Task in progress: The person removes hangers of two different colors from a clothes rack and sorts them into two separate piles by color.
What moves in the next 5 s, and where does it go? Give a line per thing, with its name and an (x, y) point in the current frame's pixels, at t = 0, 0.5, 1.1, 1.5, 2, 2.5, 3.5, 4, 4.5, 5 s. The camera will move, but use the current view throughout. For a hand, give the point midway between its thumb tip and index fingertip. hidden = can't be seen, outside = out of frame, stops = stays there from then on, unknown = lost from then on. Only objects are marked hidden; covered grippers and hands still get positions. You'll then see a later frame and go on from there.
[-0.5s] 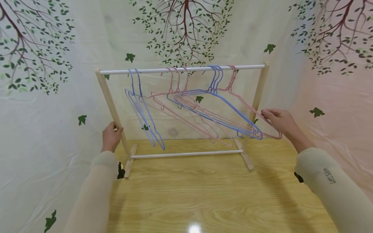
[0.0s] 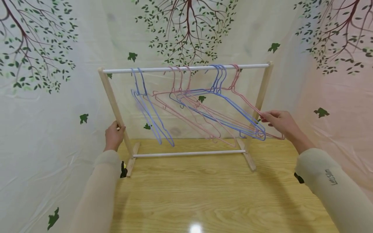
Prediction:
pink wire hanger: (237, 107) (237, 107) (244, 105) (254, 107) (266, 114) (276, 116) (297, 125) (322, 119) (314, 129) (292, 141)
right hand: (261, 115) (262, 114) (269, 113) (279, 119) (285, 131) (294, 139) (319, 155) (338, 157) (332, 161) (312, 170)

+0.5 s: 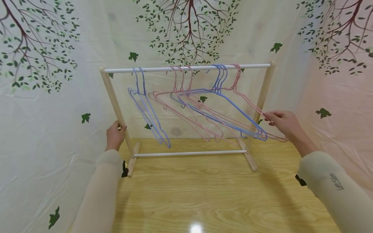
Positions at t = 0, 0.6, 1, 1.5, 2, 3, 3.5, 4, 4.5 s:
pink wire hanger: (240, 107) (246, 106) (257, 108) (268, 114) (279, 117) (300, 125) (326, 120) (317, 129) (295, 142)
right hand: (265, 114) (272, 113) (282, 119) (288, 132) (297, 140) (322, 155) (342, 158) (335, 162) (314, 170)

